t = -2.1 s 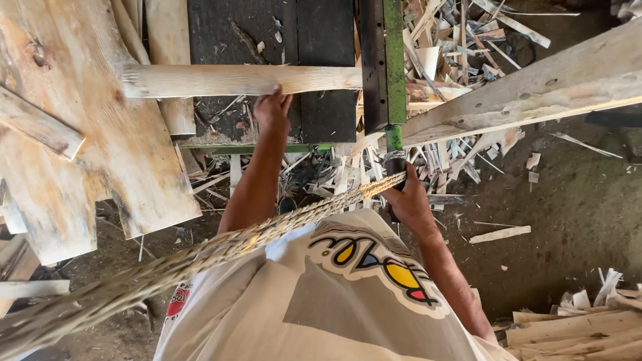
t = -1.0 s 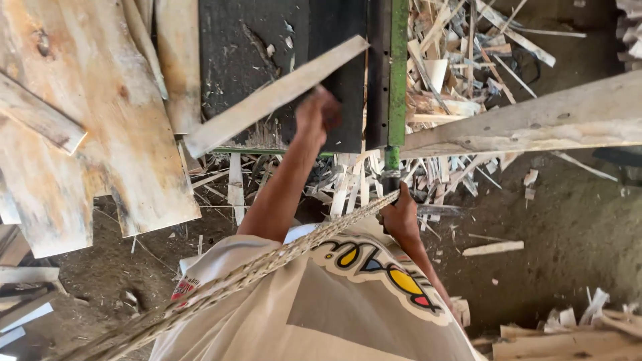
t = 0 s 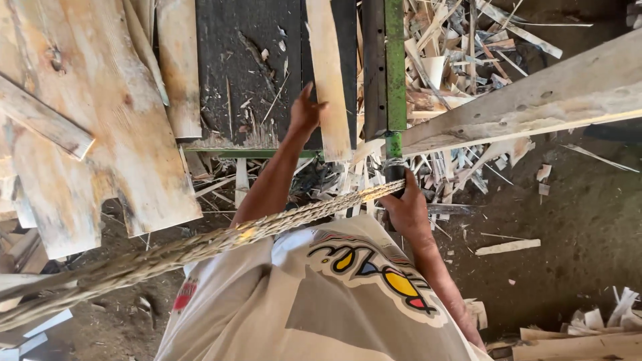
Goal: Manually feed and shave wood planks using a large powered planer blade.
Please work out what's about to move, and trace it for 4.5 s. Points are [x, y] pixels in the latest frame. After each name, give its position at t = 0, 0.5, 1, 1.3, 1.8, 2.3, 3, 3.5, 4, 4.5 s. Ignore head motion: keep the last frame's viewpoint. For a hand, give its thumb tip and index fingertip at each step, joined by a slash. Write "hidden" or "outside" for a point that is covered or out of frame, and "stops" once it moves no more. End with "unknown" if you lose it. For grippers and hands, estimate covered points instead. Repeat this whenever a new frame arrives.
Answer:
green cutter blade arm with black handle: [385, 70] [375, 73] [368, 78] [366, 79] [367, 74] [383, 67] [355, 42] [329, 5] stops
short pale wood strip: [328, 70] [340, 70] [346, 69] [345, 71] [358, 69] [327, 72] [265, 91] [78, 116] outside outside
braided rope: [216, 244] [230, 253] [232, 266] [239, 272] [223, 250] [266, 262] [201, 219] [253, 271] stops
left hand: [327, 105]/[312, 86] [338, 94]/[325, 64] [333, 75]/[333, 59] [331, 82]/[328, 60] [352, 82]/[345, 57] [325, 112]/[308, 96] [290, 168]/[282, 152] [96, 165]/[79, 153] [111, 123]/[76, 132] [101, 127]/[79, 128]
right hand: [380, 194]/[389, 175] [383, 198]/[400, 168] [383, 201]/[392, 174] [385, 199]/[395, 175] [382, 203]/[395, 188] [385, 190]/[399, 177] [401, 173]/[380, 163] [300, 190]/[301, 186] [248, 193]/[249, 187] [262, 193]/[260, 188]

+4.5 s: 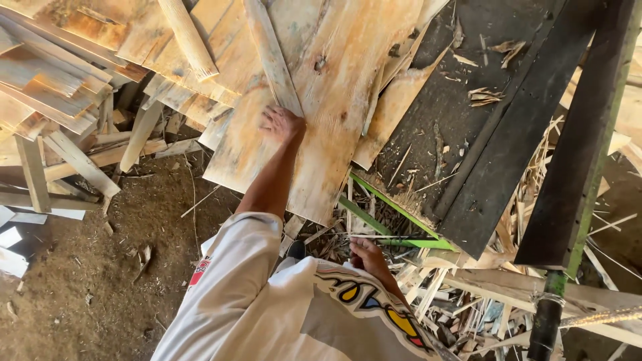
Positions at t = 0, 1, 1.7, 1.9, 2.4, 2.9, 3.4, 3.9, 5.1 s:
green cutter blade arm with black handle: [582, 145] [582, 145] [582, 145] [582, 145] [582, 145] [537, 222] [538, 239] [543, 237] [540, 250]
long narrow wood strip: [271, 52] [329, 141] [340, 151] [332, 150] [321, 144] [274, 117] [350, 143] [367, 157] [351, 154]
braided rope: [602, 318] [602, 318] [602, 318] [602, 318] [602, 318] [525, 241] [408, 203] [351, 271] [302, 228]
left hand: [293, 120]/[279, 111] [321, 131]/[326, 128] [331, 128]/[329, 112] [315, 116]/[301, 88] [286, 100]/[277, 81] [286, 128]/[277, 112] [393, 172]/[392, 169] [403, 183]/[400, 181] [394, 180]/[392, 177]
right hand: [352, 245]/[350, 240] [372, 261]/[370, 246] [384, 278]/[381, 262] [392, 280]/[389, 262] [425, 269]/[422, 265] [490, 299]/[472, 275] [448, 319]/[468, 305] [457, 327]/[475, 315] [435, 316]/[454, 311]

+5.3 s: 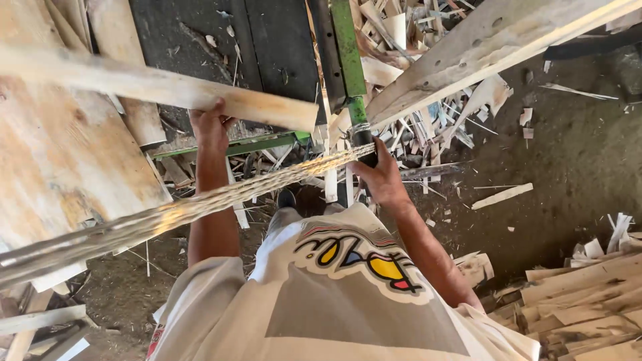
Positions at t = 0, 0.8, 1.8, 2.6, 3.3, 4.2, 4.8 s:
green cutter blade arm with black handle: [341, 52] outside outside outside [309, 36] [317, 47] [328, 43]
long narrow wood strip: [160, 87] [171, 79] outside hidden hidden hidden hidden
short orange-tinted wood strip: [379, 70] hidden outside [260, 35] [279, 45] [194, 80] [224, 90]
braided rope: [191, 209] [139, 242] [139, 242] [139, 242] [203, 245] [200, 253] [196, 262]
left hand: [220, 99]/[209, 95] [253, 154]/[251, 157] outside [258, 65]/[288, 52] [294, 81]/[272, 68] [255, 75]/[247, 75] [229, 88]/[234, 92]
right hand: [352, 165]/[363, 142] [341, 57]/[324, 60] [377, 46]/[383, 29] [306, 105]/[294, 88] [364, 160]/[357, 147] [346, 163]/[350, 134] [356, 166]/[368, 128]

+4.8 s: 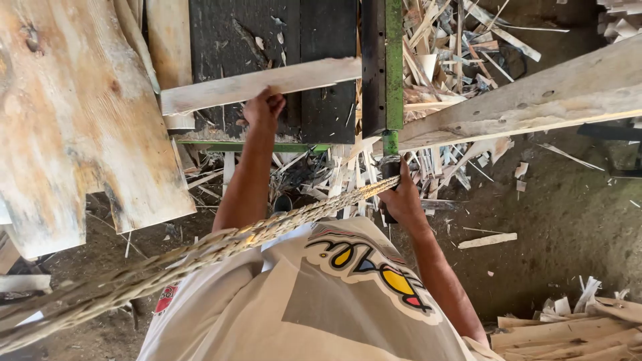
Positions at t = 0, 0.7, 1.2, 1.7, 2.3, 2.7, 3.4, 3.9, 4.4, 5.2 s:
green cutter blade arm with black handle: [384, 68] [363, 71] [392, 58] [380, 3] [380, 3] [380, 3] [380, 3] [380, 3] [380, 3] [364, 62]
short orange-tinted wood strip: [261, 85] [259, 77] [262, 94] [254, 139] [176, 160] outside outside outside outside hidden
tapered tan veneer piece: [172, 55] [172, 55] [172, 55] [172, 55] [172, 55] [172, 55] [145, 45] [146, 39] [232, 48] [313, 76]
braided rope: [211, 251] [196, 251] [172, 196] [275, 235] [275, 235] [275, 235] [275, 235] [275, 235] [275, 235] [120, 250]
left hand: [264, 85]/[268, 89] [280, 81]/[281, 84] [275, 105]/[276, 101] [270, 145]/[270, 138] [231, 189]/[228, 178] outside [63, 210]/[8, 208] [75, 212]/[18, 206] [256, 132]/[250, 112] [304, 137]/[295, 121]
right hand: [379, 188]/[396, 154] [364, 184]/[376, 166] [395, 174]/[396, 166] [334, 203]/[337, 176] [261, 205]/[257, 201] [177, 186]/[182, 165] [206, 130]/[217, 120] [206, 112]/[211, 113] [279, 131]/[284, 127] [374, 181]/[374, 158]

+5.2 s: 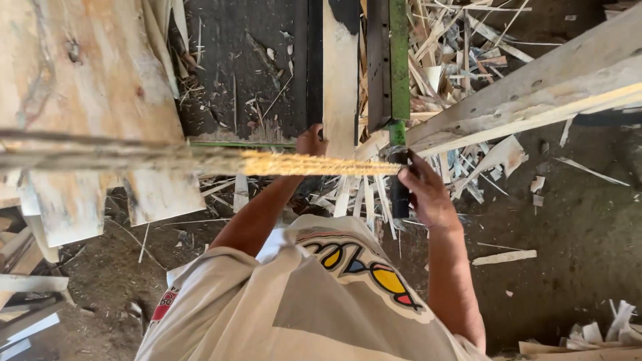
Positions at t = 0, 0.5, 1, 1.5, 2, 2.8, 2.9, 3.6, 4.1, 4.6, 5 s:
green cutter blade arm with black handle: [389, 65] [386, 65] [380, 69] [387, 75] [375, 84] [382, 75] [381, 79] [379, 75] [367, 54] [387, 52] [388, 51]
tapered tan veneer piece: [340, 80] [350, 61] [350, 62] [353, 68] [350, 69] [290, 93] [288, 85] [291, 71] [270, 88] [303, 83] [289, 73]
braided rope: [206, 160] [225, 204] [221, 213] [263, 197] [219, 233] [291, 227] [295, 231] [261, 225] [193, 179] [175, 102] [205, 202]
left hand: [327, 141]/[319, 125] [336, 96]/[338, 82] [334, 91]/[341, 79] [335, 87]/[341, 77] [338, 89]/[338, 80] [231, 76]/[243, 75] [234, 69]/[248, 68] [247, 78]/[256, 78] [235, 118]/[238, 119] [271, 122]/[264, 113] [266, 109]/[253, 71]
right hand: [399, 172]/[397, 153] [381, 186]/[405, 153] [376, 184]/[396, 156] [384, 187]/[407, 154] [365, 192]/[384, 175] [382, 187]/[403, 155] [383, 188]/[400, 160] [383, 175]/[389, 160] [364, 162]/[376, 148] [379, 168]/[392, 148] [385, 169]/[396, 153]

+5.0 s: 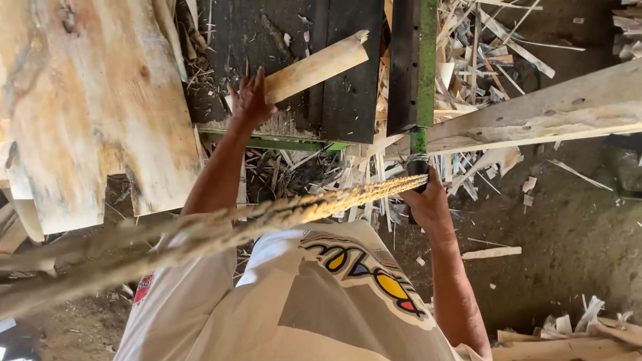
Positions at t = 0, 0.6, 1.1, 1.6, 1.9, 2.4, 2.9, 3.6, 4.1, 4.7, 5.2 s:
green cutter blade arm with black handle: [414, 65] [398, 72] [413, 71] [402, 62] [398, 51] outside stops
tapered tan veneer piece: [301, 73] [312, 63] [316, 63] [306, 58] [288, 73] [157, 106] outside stops
wide notched veneer sheet with knots: [95, 85] [95, 85] [95, 85] [95, 85] [95, 85] [95, 85] [84, 75] [136, 52] [158, 47] [262, 44] [272, 75]
braided rope: [221, 229] [250, 246] [338, 263] [268, 252] [188, 164] [464, 170] stops
left hand: [274, 109]/[263, 69] [278, 72]/[290, 47] [279, 70]/[290, 49] [280, 85]/[284, 65] [281, 120]/[282, 110] [163, 175]/[162, 165] [57, 198]/[20, 205] [136, 203]/[143, 198] [168, 194]/[168, 193] [200, 178]/[202, 172] [203, 185]/[203, 178]
right hand: [401, 188]/[412, 171] [389, 188]/[400, 177] [413, 188]/[414, 174] [392, 192]/[403, 180] [394, 181]/[396, 175] [309, 206]/[303, 191] [208, 180]/[215, 172] [216, 166]/[237, 141] [230, 163]/[249, 141] [316, 173]/[321, 158] [320, 193]/[320, 182]

